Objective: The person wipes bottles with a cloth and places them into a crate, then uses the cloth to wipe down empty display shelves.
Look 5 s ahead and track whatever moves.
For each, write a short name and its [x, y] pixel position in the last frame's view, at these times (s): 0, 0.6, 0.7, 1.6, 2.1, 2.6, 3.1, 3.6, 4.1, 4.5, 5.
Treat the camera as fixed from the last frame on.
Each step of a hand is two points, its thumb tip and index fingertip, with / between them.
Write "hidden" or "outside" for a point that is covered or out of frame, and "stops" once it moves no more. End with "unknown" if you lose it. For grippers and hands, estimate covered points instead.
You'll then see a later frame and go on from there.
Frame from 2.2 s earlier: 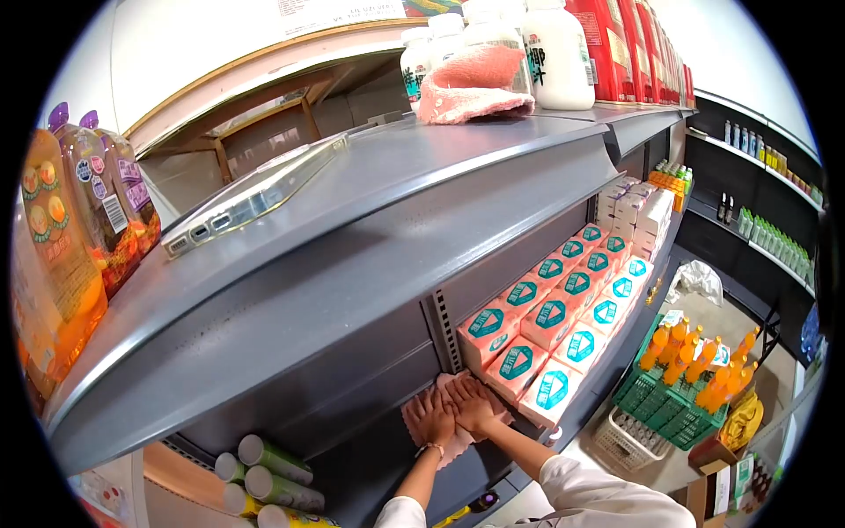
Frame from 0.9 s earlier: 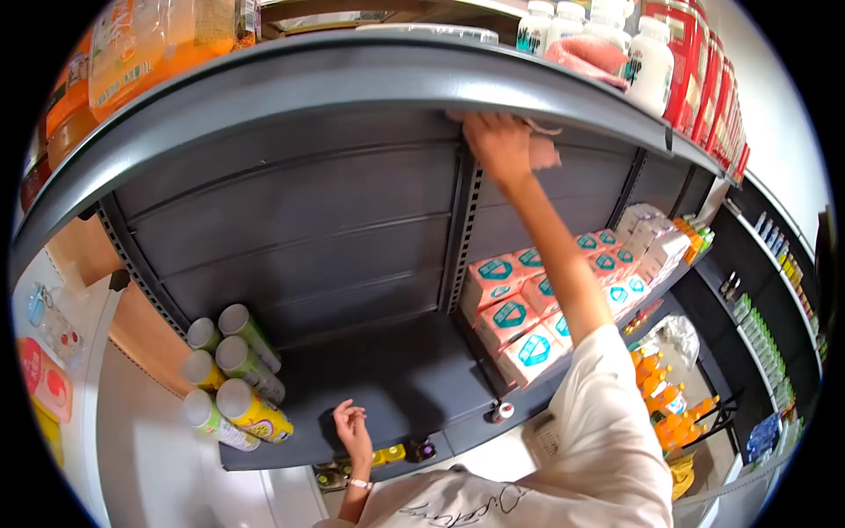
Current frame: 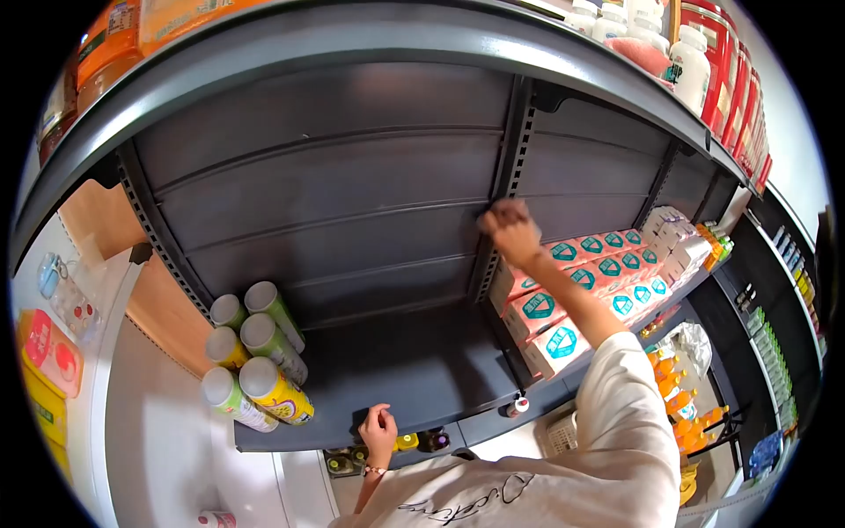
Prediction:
pink and gray cleaning cloth: [506, 215] [495, 251] [493, 270] [469, 326] [445, 364] [452, 379] [426, 380] [423, 383] [420, 374] [412, 395] [438, 508]
left hand: [384, 411]/[386, 407] [389, 410]/[392, 406] [388, 412]/[392, 409] [396, 406]/[399, 404] [414, 374]/[422, 373] [421, 383]/[425, 369] [390, 407]/[377, 391] [395, 408]/[389, 395] [381, 400]/[376, 391] [384, 409]/[377, 400] outside
right hand: [495, 227]/[494, 218] [487, 263]/[484, 254] [481, 280]/[478, 273] [474, 302]/[464, 292] [467, 340]/[469, 335] [464, 385]/[464, 379] [427, 384]/[421, 369] [413, 369]/[411, 362] [401, 378]/[402, 356] [398, 373]/[390, 361] [416, 490]/[418, 494]

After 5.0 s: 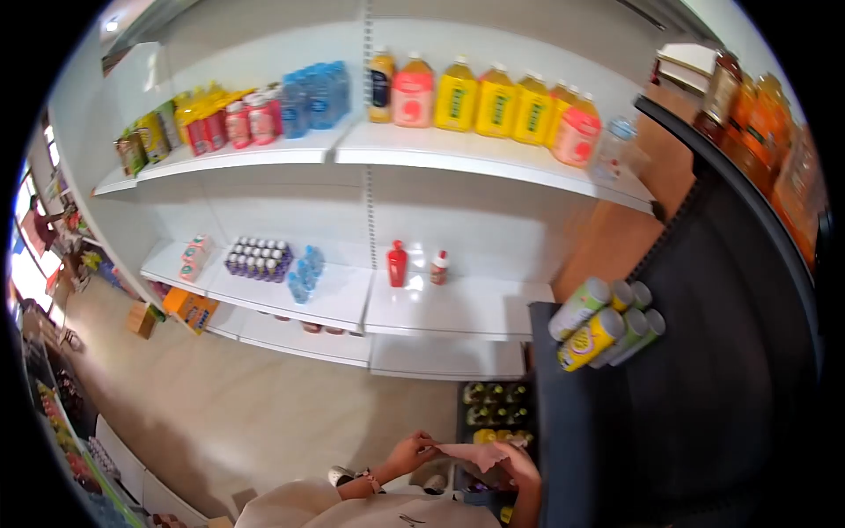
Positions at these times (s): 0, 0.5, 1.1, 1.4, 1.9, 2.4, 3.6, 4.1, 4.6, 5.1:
pink and gray cleaning cloth: [473, 455] [268, 407] [191, 366] [163, 316] [132, 322] [112, 291] [96, 182] [120, 171] [123, 175] [112, 185]
left hand: [436, 449]/[440, 445] [245, 416]/[251, 412] [177, 379]/[181, 375] [149, 335]/[152, 329] [120, 330]/[123, 327] [101, 303]/[104, 301] [95, 189]/[96, 178] [119, 171]/[123, 168] [120, 175]/[127, 169] [109, 185]/[116, 178]
right hand: [499, 442]/[494, 443] [274, 396]/[273, 400] [192, 345]/[192, 354] [164, 302]/[165, 309] [137, 306]/[137, 314] [115, 285]/[116, 290] [99, 180]/[101, 179] [97, 193]/[97, 196] [88, 207]/[89, 210] [90, 205]/[91, 208]

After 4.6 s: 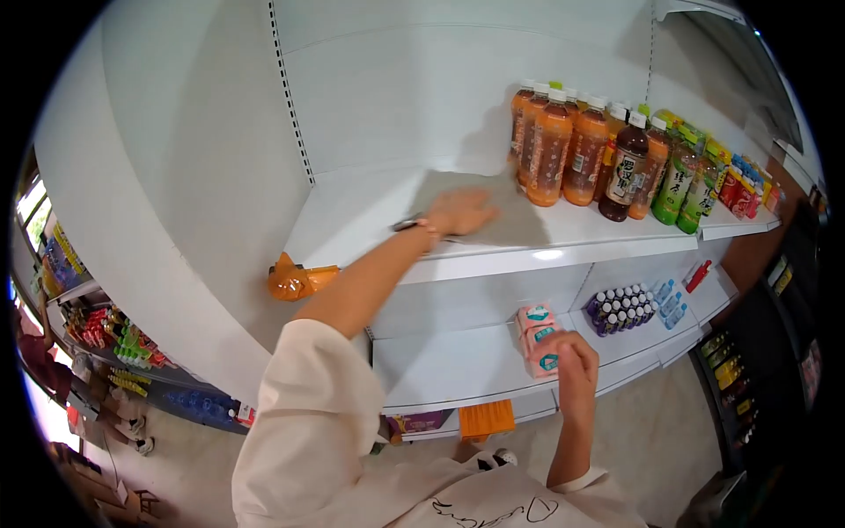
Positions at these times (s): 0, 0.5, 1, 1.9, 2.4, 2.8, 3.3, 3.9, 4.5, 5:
pink and gray cleaning cloth: [478, 211] [496, 242] [351, 266] [365, 263] [527, 251] [577, 236] [585, 239] [610, 236] [682, 243] [720, 241]
left hand: [485, 210]/[472, 194] [509, 242]/[495, 217] [364, 257]/[342, 240] [375, 260]/[356, 243] [557, 265]/[549, 234] [592, 250]/[597, 228] [600, 249]/[605, 228] [619, 240]/[619, 225] [687, 250]/[686, 236] [733, 225]/[733, 222]
right hand: [564, 343]/[544, 354] [585, 328]/[565, 339] [593, 345]/[579, 358] [535, 352]/[522, 361] [562, 376]/[548, 383] [598, 393]/[584, 398] [593, 389]/[580, 392] [525, 420]/[517, 422] [569, 494]/[565, 496] [606, 499]/[600, 501]

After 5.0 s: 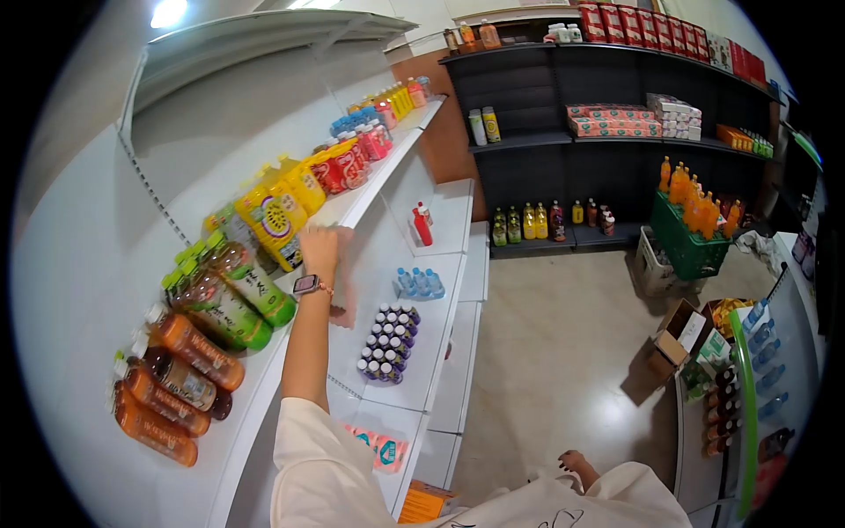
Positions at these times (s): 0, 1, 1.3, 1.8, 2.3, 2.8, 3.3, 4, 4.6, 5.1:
pink and gray cleaning cloth: [333, 264] [394, 161] [405, 153] [427, 131] [423, 130] [431, 118] [436, 110] [436, 106] [477, 85] [527, 83]
left hand: [329, 232]/[326, 228] [398, 174]/[397, 165] [406, 160]/[406, 152] [422, 126]/[420, 119] [424, 127]/[420, 119] [432, 119]/[427, 110] [439, 110]/[433, 103] [437, 108]/[433, 101] [472, 73]/[471, 74] [529, 86]/[533, 84]
right hand: [559, 458]/[559, 461] [586, 390]/[584, 394] [587, 372]/[586, 375] [583, 317]/[582, 319] [576, 285]/[574, 291] [574, 263]/[574, 269] [553, 225]/[554, 231] [560, 217]/[563, 221] [546, 129]/[548, 128] [555, 135]/[555, 132]

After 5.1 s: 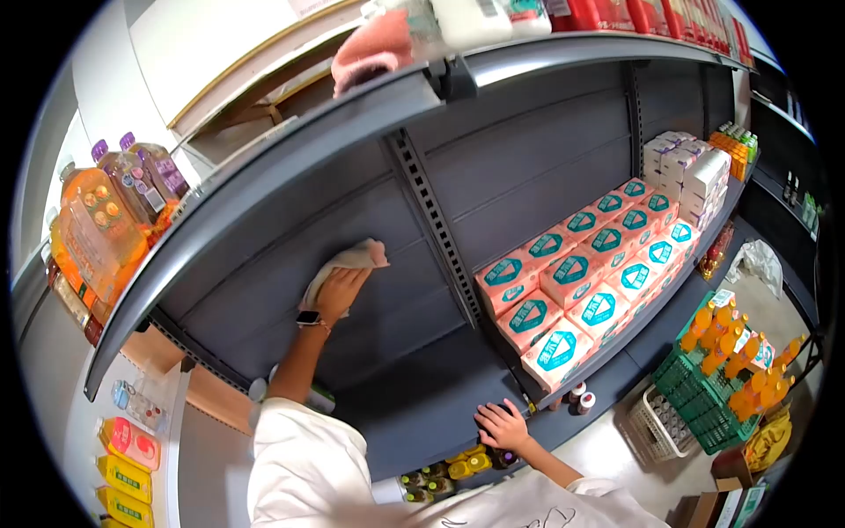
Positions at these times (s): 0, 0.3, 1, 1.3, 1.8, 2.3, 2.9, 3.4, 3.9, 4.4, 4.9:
pink and gray cleaning cloth: [346, 269] [326, 243] [326, 192] [364, 205] [358, 172] [394, 237] [329, 286] [327, 340] [401, 288] [468, 322] [482, 362]
left hand: [354, 278]/[365, 266] [329, 260]/[345, 241] [330, 198]/[342, 172] [379, 208]/[389, 194] [368, 163]/[374, 146] [410, 235]/[414, 224] [339, 288]/[348, 279] [307, 317]/[302, 312] [403, 282]/[399, 270] [469, 320]/[467, 311] [484, 366]/[493, 354]

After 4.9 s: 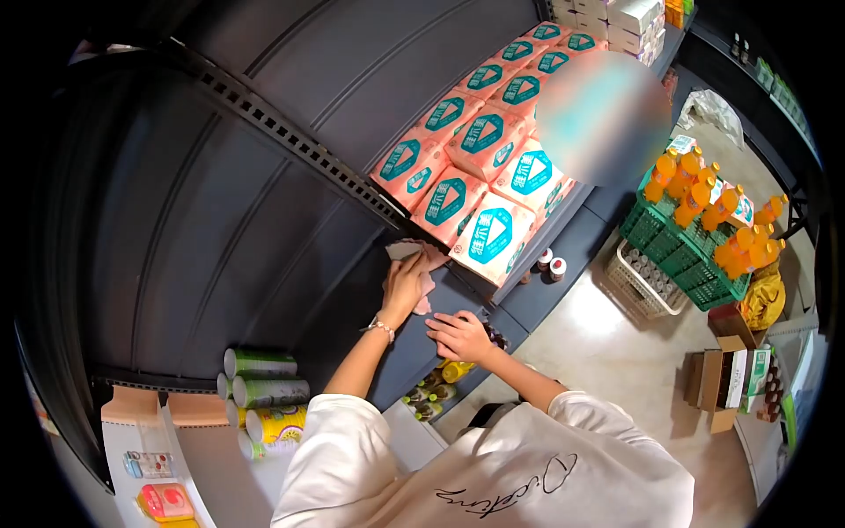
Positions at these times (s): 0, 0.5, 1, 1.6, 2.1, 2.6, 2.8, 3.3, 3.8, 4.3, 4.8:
pink and gray cleaning cloth: [415, 268] [421, 267] [444, 286] [455, 330] [472, 304] [396, 378] [351, 418] [369, 365] [432, 289] [324, 373] [421, 301]
left hand: [418, 272]/[424, 255] [418, 272]/[423, 252] [437, 295]/[446, 278] [456, 354]/[468, 332] [483, 334]/[490, 305] [404, 394]/[401, 374] [363, 424]/[350, 412] [344, 365]/[329, 348] [454, 296]/[427, 277] [331, 363]/[309, 362] [443, 306]/[419, 288]
right hand: [441, 342]/[434, 335] [451, 363]/[447, 357] outside outside outside [445, 456]/[444, 448] [432, 428]/[431, 422] [444, 385]/[445, 379] [495, 365]/[495, 360] [463, 356]/[462, 353] [483, 356]/[483, 354]

